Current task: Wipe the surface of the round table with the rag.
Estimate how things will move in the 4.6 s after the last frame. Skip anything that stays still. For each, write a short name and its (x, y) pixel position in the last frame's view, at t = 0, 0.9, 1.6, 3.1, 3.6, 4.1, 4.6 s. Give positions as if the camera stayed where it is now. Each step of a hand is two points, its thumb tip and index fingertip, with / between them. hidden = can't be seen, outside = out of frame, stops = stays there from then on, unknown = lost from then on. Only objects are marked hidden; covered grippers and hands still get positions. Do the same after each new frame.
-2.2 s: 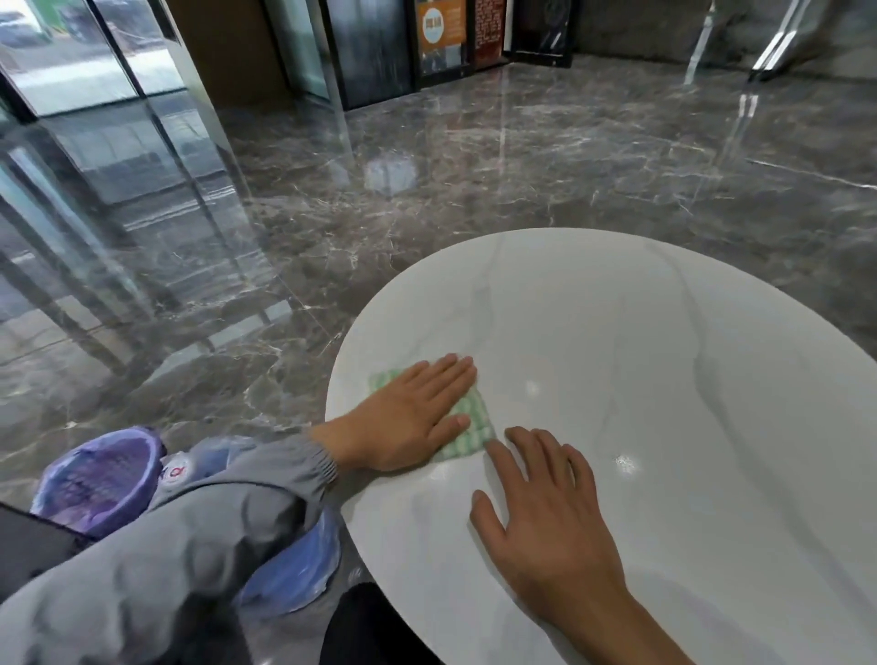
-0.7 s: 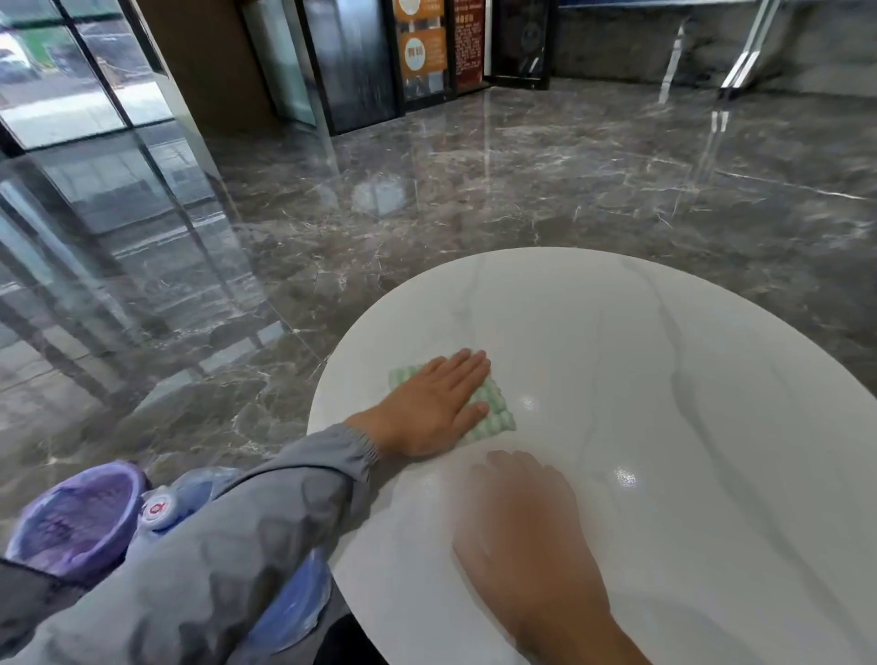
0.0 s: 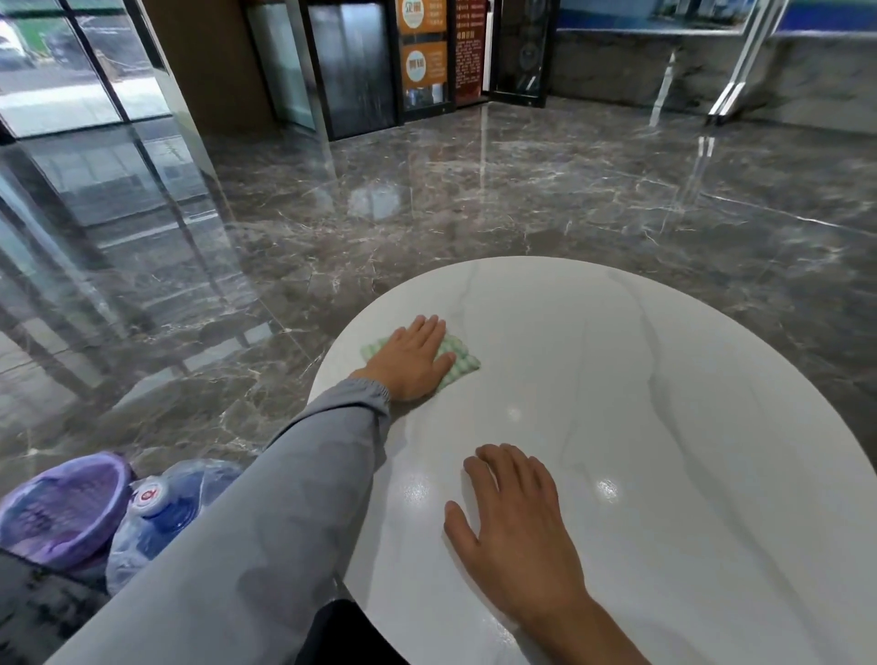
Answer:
green and white striped rag: (422, 359) (528, 352) (533, 344) (597, 302) (554, 297) (563, 288) (529, 277)
left hand: (449, 353)/(438, 321) (451, 397)/(434, 381) (457, 403)/(441, 384) (475, 391)/(471, 380) (477, 390)/(473, 375) stops
right hand: (458, 509)/(469, 479) (523, 363)/(520, 332) (520, 351)/(513, 325) (582, 305)/(580, 288) (540, 303)/(539, 284) (548, 292)/(547, 275) (519, 284)/(519, 267)

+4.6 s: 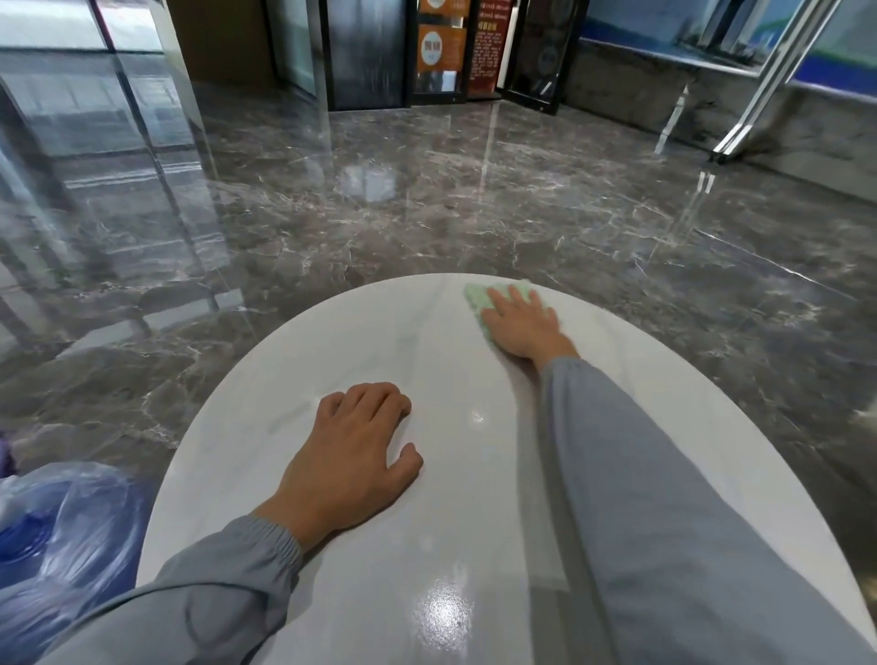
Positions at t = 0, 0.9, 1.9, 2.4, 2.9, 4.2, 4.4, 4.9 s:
green and white striped rag: (502, 306) (402, 288) (713, 401) (479, 458) outside outside outside (421, 449)
left hand: (408, 447)/(402, 422) (409, 436)/(399, 414) (410, 443)/(394, 420) (353, 489)/(360, 469) (293, 627)/(308, 609) (297, 645)/(300, 608) (297, 636)/(300, 601) (249, 613)/(239, 563)
right hand: (488, 313)/(492, 291) (383, 288)/(383, 284) (686, 401)/(702, 381) (452, 477)/(453, 426) outside/(422, 649) outside outside (393, 470)/(402, 421)

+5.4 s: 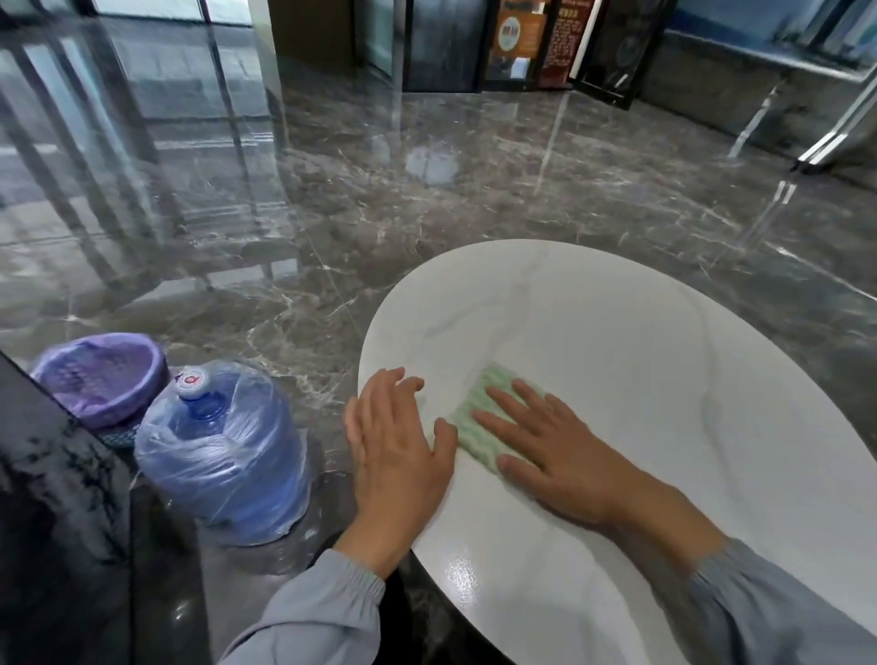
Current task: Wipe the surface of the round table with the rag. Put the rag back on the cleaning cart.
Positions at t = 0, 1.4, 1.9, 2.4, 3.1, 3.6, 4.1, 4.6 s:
green and white striped rag: (503, 418) (544, 496) (548, 500) (545, 508) (562, 551) (636, 499) (827, 573) outside
left hand: (436, 424)/(419, 390) (474, 452)/(469, 440) (498, 495)/(493, 443) (502, 499)/(517, 446) (538, 521)/(536, 501) (621, 452)/(593, 453) (799, 529)/(777, 519) outside
right hand: (503, 456)/(478, 413) (561, 539)/(537, 484) (574, 531)/(577, 507) (555, 549)/(576, 482) (590, 566)/(598, 555) (676, 529)/(678, 504) outside outside

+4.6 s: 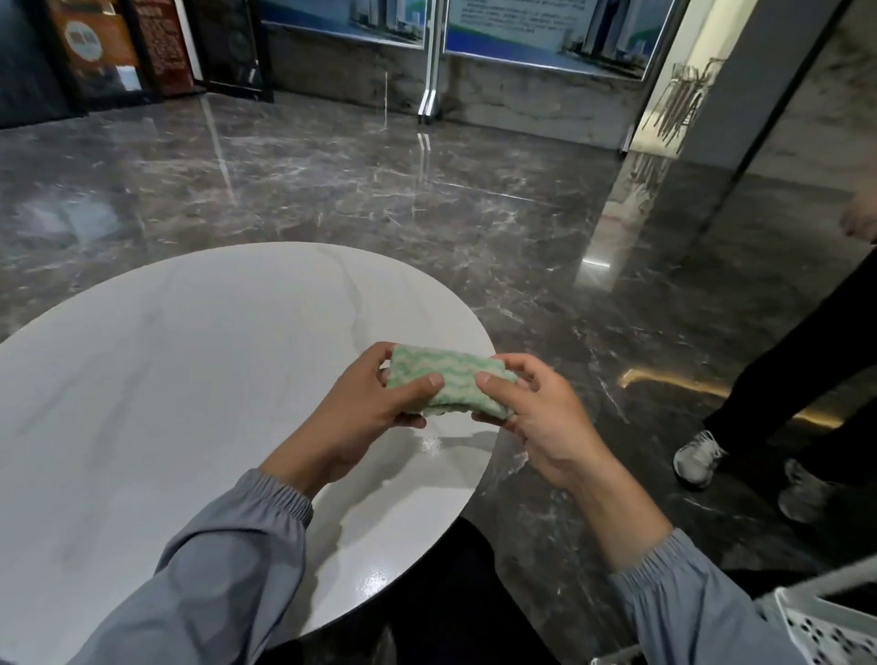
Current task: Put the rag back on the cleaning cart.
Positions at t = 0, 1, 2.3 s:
green and white striped rag: (448, 380) (583, 147) outside
left hand: (439, 379)/(423, 364) (542, 122)/(547, 147) outside
right hand: (480, 378)/(487, 366) (625, 151)/(644, 150) outside

